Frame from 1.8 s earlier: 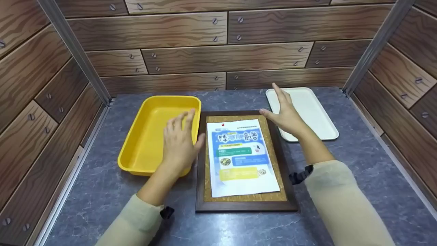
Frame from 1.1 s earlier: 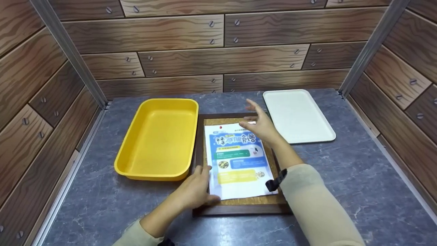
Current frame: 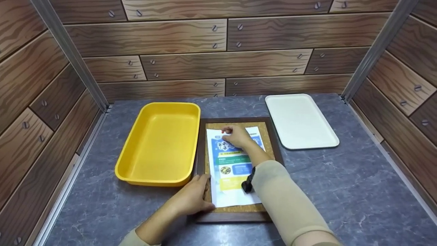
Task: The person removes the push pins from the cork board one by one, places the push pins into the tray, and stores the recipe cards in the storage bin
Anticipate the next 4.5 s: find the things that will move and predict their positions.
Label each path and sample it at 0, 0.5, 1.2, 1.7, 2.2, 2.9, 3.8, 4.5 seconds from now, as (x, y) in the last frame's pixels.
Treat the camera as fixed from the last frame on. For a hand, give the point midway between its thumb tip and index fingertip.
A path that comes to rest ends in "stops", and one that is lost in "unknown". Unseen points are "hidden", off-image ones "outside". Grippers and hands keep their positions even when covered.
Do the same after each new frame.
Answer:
red push pin: (223, 132) (223, 131) (223, 131) (223, 131) (223, 131) (223, 131) (224, 130) (230, 125)
right hand: (229, 137) (229, 136) (229, 136) (230, 136) (229, 136) (230, 135) (231, 135) (237, 129)

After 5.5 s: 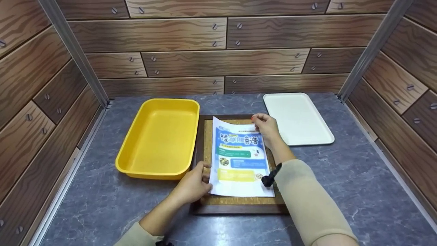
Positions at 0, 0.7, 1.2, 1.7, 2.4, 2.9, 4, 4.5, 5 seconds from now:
red push pin: (253, 118) (267, 118) (277, 118) (286, 122) (291, 129) (289, 131) stops
colorful printed recipe card: (240, 157) (239, 151) (225, 136) (207, 130) (187, 133) (173, 132) (166, 137) stops
left hand: (218, 179) (214, 172) (200, 161) (182, 154) (163, 151) (149, 151) (141, 155) (144, 158) (148, 157)
right hand: (257, 122) (273, 119) (280, 121) (289, 125) (294, 132) (292, 135) (291, 137) (291, 137) (294, 133)

